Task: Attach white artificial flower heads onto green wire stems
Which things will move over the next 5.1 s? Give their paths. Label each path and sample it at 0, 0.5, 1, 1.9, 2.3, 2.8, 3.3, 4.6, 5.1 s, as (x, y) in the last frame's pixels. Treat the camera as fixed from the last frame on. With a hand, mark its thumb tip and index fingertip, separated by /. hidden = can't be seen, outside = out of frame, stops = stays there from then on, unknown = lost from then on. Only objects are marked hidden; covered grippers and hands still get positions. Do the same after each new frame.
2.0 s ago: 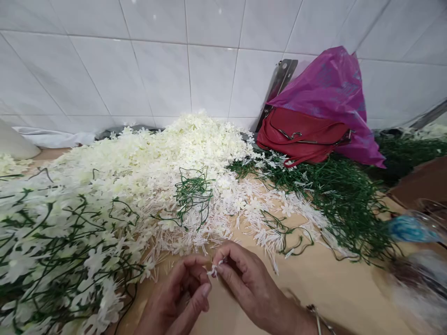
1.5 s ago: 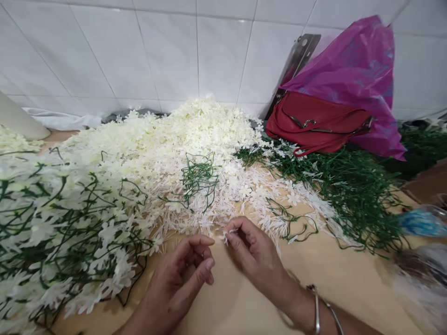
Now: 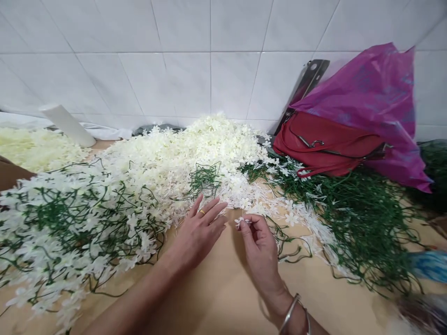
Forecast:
white artificial flower head: (240, 222) (246, 219) (243, 221) (242, 220) (231, 234) (225, 243) (224, 245) (222, 247) (226, 267)
green wire stem: hidden hidden hidden (194, 185) (207, 255) (207, 260) (207, 265) (206, 260) (203, 288)
left hand: (222, 223)/(228, 219) (233, 241)/(241, 231) (216, 220)/(221, 209) (194, 172)/(196, 176) (215, 232)/(213, 235) (217, 240)/(217, 242) (220, 244)/(219, 248) (219, 243)/(219, 250) (217, 266)/(219, 272)
right hand: (242, 219)/(241, 222) (250, 214)/(249, 216) (247, 217)/(246, 217) (244, 218)/(244, 218) (229, 230)/(228, 228) (221, 239)/(225, 238) (220, 240)/(227, 241) (217, 238)/(223, 242) (229, 225)/(233, 227)

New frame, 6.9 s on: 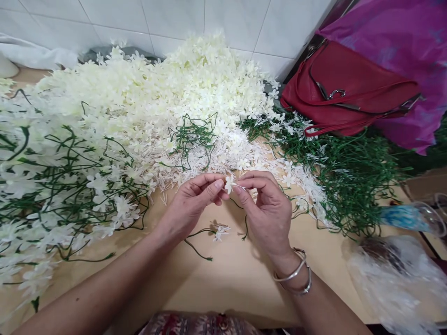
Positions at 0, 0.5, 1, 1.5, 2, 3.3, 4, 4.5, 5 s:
green wire stem: (189, 242) (189, 242) (189, 242) (189, 242) hidden (190, 236) stops
white artificial flower head: (230, 183) (227, 188) (232, 190) (233, 192) (240, 185) (227, 197) (216, 206) (209, 208) (210, 205)
left hand: (227, 182)/(228, 181) (231, 187)/(230, 182) (231, 192)/(232, 188) (230, 195)/(233, 191) (210, 266)/(219, 259) (206, 210)/(207, 205) (208, 210)/(207, 210) (207, 208)/(205, 212) (208, 207)/(207, 209)
right hand: (235, 186)/(236, 186) (232, 188)/(229, 190) (231, 188)/(234, 178) (234, 189)/(232, 192) (239, 184)/(242, 183) (225, 197)/(229, 194) (214, 205)/(216, 205) (206, 208)/(212, 208) (207, 205)/(212, 205)

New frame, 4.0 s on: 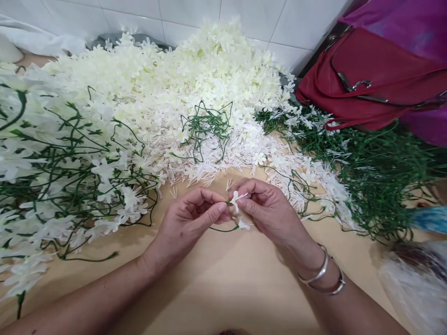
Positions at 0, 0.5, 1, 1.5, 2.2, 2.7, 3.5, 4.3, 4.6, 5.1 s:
white artificial flower head: (244, 225) (246, 233) (245, 230) (243, 238) (245, 229) hidden hidden hidden hidden hidden
green wire stem: (213, 228) (208, 231) (210, 231) (210, 235) (208, 237) hidden hidden hidden hidden hidden
green wire stem: hidden hidden hidden hidden hidden hidden hidden (257, 234) (217, 220) (216, 228)
white artificial flower head: hidden hidden hidden hidden hidden hidden (295, 173) (229, 184) (220, 185) (228, 188)
right hand: (234, 199)/(236, 199) (227, 202)/(231, 203) (226, 199)/(230, 199) (227, 202)/(230, 203) (231, 200)/(230, 192) (234, 200)/(231, 197) (281, 162)/(276, 160) (232, 184)/(237, 184) (224, 179)/(235, 180) (231, 180)/(236, 182)

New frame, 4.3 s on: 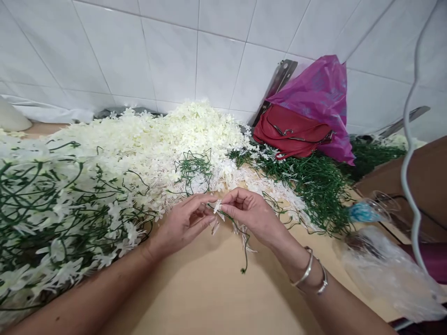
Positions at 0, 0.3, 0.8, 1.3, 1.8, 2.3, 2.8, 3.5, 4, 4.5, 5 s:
green wire stem: (244, 247) (212, 241) (212, 249) stops
white artificial flower head: (217, 207) (211, 209) (217, 211) (206, 203) (203, 194) (206, 198) (200, 196) (210, 199) (209, 202) (210, 201) (211, 197)
left hand: (212, 215)/(218, 200) (208, 208)/(211, 206) (211, 209)/(214, 207) (206, 204)/(200, 207) (207, 197)/(202, 197) (210, 200)/(204, 198) (204, 196)/(197, 198) (210, 200)/(207, 196) (208, 199)/(204, 206) (209, 198)/(207, 204) (207, 199)/(206, 195)
right hand: (219, 207)/(223, 207) (213, 204)/(221, 204) (218, 204)/(222, 205) (222, 202)/(221, 202) outside (236, 222)/(231, 211) (205, 200)/(211, 201) (213, 198)/(212, 200) (213, 200)/(213, 198) (213, 198)/(211, 199) (221, 194)/(221, 189)

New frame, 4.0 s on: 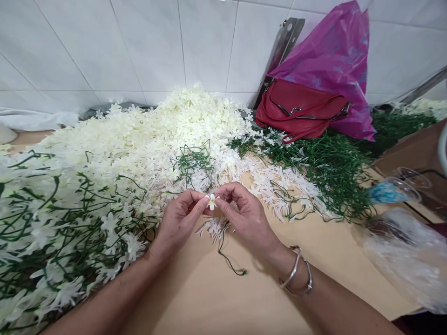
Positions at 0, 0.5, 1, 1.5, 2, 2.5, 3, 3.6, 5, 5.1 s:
left hand: (210, 198)/(207, 206) (211, 197)/(210, 204) (210, 198)/(208, 193) (207, 203)/(214, 196) (210, 201)/(207, 207) (209, 195)/(203, 203) (210, 203)/(215, 192) (210, 203)/(210, 204) (205, 199)/(202, 188) (205, 200)/(204, 191)
right hand: (216, 199)/(215, 196) (216, 197)/(214, 198) (225, 190)/(224, 185) (215, 201)/(219, 194) (213, 204)/(214, 196) (230, 183)/(238, 185) (219, 198)/(226, 193) (216, 202)/(218, 203) (229, 198)/(226, 201) (227, 209)/(224, 213)

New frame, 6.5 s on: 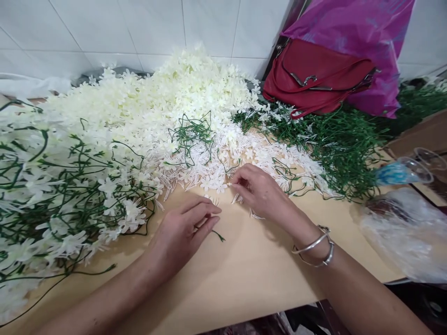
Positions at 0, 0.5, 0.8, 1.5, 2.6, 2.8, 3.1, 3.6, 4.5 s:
green wire stem: (215, 232) (198, 226) (198, 226) (198, 226) (203, 246) (204, 251) (188, 233) (186, 240) (185, 250)
white artificial flower head: (226, 184) (226, 179) (230, 179) (231, 181) (249, 171) (243, 174) (230, 194) (224, 202) (223, 208)
left hand: (214, 217)/(221, 215) (217, 179)/(221, 179) (221, 179)/(226, 178) (227, 185)/(231, 181) (222, 234)/(219, 246) (227, 218)/(228, 220) (218, 199)/(215, 198) (218, 207)/(220, 204) (217, 211)/(217, 215)
right hand: (235, 184)/(234, 189) (239, 176)/(239, 179) (237, 180)/(236, 183) (235, 185)/(236, 188) (244, 167)/(251, 171) (240, 173)/(244, 174) (227, 192)/(231, 194) (219, 201)/(226, 203) (216, 208)/(223, 209)

